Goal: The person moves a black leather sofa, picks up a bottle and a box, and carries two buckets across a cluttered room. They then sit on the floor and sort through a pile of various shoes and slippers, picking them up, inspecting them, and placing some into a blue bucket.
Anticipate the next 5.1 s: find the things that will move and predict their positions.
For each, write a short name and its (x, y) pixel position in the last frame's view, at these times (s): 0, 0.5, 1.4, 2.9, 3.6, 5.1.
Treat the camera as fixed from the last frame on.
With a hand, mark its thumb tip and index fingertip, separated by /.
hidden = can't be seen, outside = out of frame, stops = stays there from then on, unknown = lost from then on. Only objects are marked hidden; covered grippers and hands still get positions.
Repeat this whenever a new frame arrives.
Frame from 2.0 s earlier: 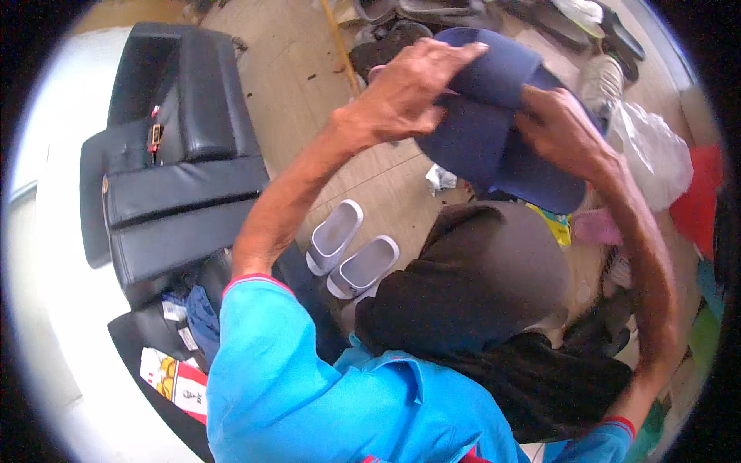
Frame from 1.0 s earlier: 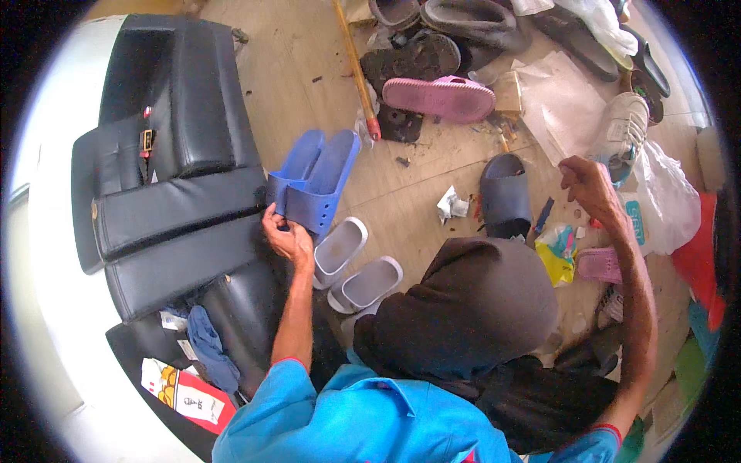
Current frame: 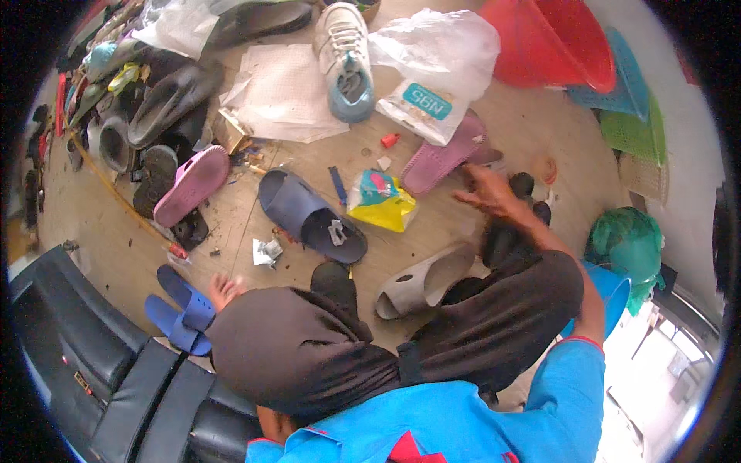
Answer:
pair of black slides: (513, 226) (521, 227) (503, 216) (654, 269) (604, 313) (628, 257)
gray slide: (425, 281) (425, 281) (420, 260) (411, 178) (430, 156) (598, 200)
blue bucket: (602, 299) (602, 299) (602, 299) (602, 299) (602, 299) (570, 213)
left hand: (236, 285)/(213, 277) (315, 170)/(291, 149) (380, 283)/(395, 274) (374, 208)/(380, 193) (378, 173)/(387, 162) (585, 251)/(601, 247)
right hand: (456, 193)/(463, 171) (525, 215)/(537, 208) (501, 230)/(509, 225) (639, 264)/(645, 263) (596, 321)/(596, 322) (596, 256)/(591, 250)

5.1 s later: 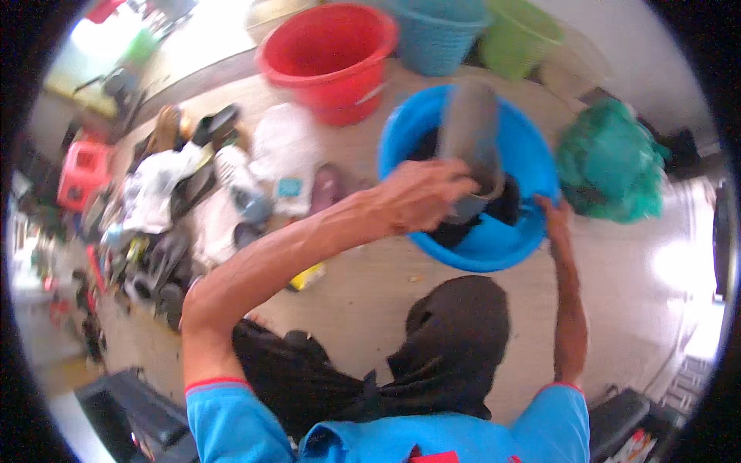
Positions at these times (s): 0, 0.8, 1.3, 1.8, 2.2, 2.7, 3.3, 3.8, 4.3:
gray slide: (470, 145) (521, 140) (521, 140) (521, 140) (521, 140) (521, 140) (521, 140) hidden hidden
blue bucket: (469, 179) (508, 149) stops
mauve slide with striped strap: (361, 197) (361, 197) (372, 212) (382, 194) (548, 137) (488, 130) stops
dark navy slide: (247, 235) (247, 235) (257, 251) (269, 255) (253, 258) (254, 175) (486, 103) (526, 118) (533, 126)
left hand: (450, 209)/(468, 190) (279, 263)/(275, 240) (258, 264)/(247, 245) (265, 265)/(251, 258) (246, 266)/(241, 257) (233, 191)/(231, 159) (456, 88)/(448, 63) (475, 129)/(463, 99) (467, 97)/(453, 92)
right hand: (537, 195)/(536, 193) (408, 219)/(410, 193) (369, 226)/(388, 195) (395, 202)/(410, 183) (578, 153)/(559, 154) (573, 168)/(565, 165) (557, 176)/(549, 174) (531, 158)/(541, 144) (536, 168)/(542, 148)

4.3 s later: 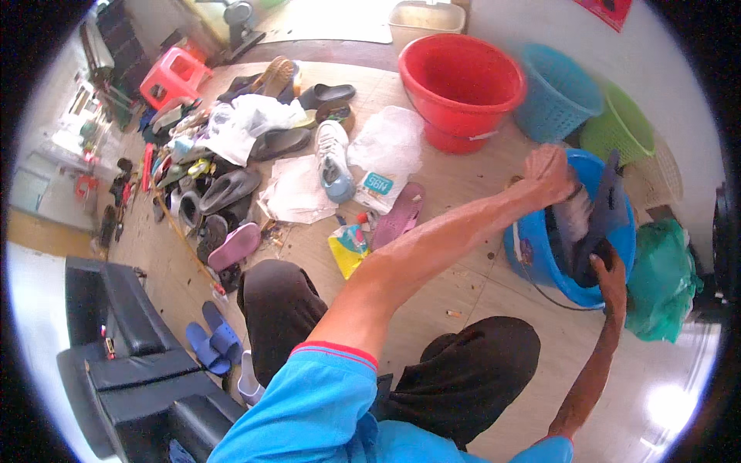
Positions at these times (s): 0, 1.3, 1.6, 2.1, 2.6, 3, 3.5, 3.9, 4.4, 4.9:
mauve slide with striped strap: (571, 208) (554, 162) stops
dark navy slide: (602, 220) (589, 198) stops
pink slide with cartoon charm: (398, 216) (398, 216) (398, 216) (398, 216) (403, 225) (354, 209) (363, 211) stops
white plastic bag with N95 packet: (386, 153) (386, 153) (386, 153) (386, 153) (386, 153) (386, 153) (372, 133) (375, 159) (372, 158) (361, 175)
small crumpled white wrapper: (275, 282) (275, 282) (274, 281) (281, 237) (276, 223) stops
left hand: (564, 175)/(555, 166) (264, 267)/(254, 246) (285, 310)/(285, 281) (299, 253)/(295, 229) (293, 258)/(286, 244) (315, 262)/(314, 251) (303, 268)/(303, 263) (306, 278)/(308, 275) (286, 237)/(278, 227) (298, 186)/(301, 155)
right hand: (592, 256)/(602, 241) (538, 209)/(548, 196) (448, 223)/(452, 218) (379, 258)/(396, 264) (409, 227)/(421, 235) (365, 237)/(367, 226) (366, 144)/(371, 110) (350, 164)/(364, 158) (339, 163)/(347, 162) (344, 170)/(359, 161)

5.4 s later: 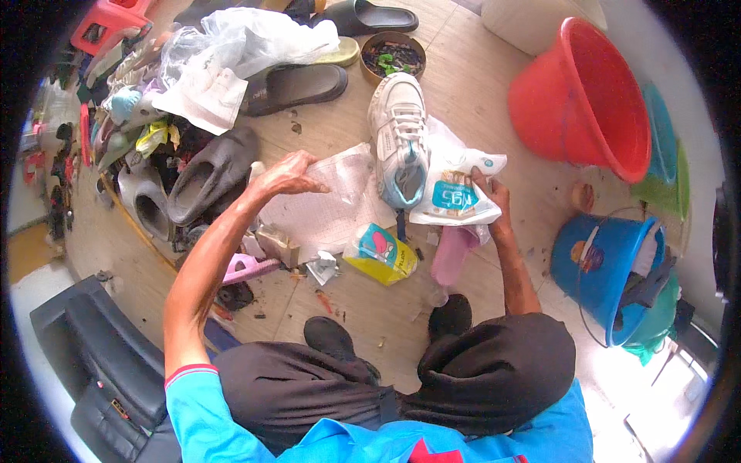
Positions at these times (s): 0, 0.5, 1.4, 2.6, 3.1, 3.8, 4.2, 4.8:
white plastic bag with N95 packet: (459, 179) (493, 154) (474, 156) (478, 121) (504, 125) (387, 191) (438, 124) (667, 285)
white paper sheets: (324, 199) (301, 155) (296, 156) (159, 360) (150, 322) (150, 322) (150, 322) hidden
black strapped sandal: (197, 256) (197, 256) (197, 256) (197, 256) (197, 256) (206, 259) (220, 275) (351, 207)
left hand: (323, 188)/(314, 170) (262, 186)/(272, 168) (254, 179)/(252, 165) (158, 368)/(155, 364) (147, 330)/(137, 338) (220, 267)/(196, 247) (239, 282)/(230, 268) (300, 215)/(301, 208)
right hand: (477, 170)/(471, 180) (524, 180)/(526, 171) (516, 188)/(511, 180) (475, 157)/(475, 148) (510, 139)/(508, 136) (400, 227)/(390, 207) (461, 185)/(461, 169) (666, 303)/(671, 299)

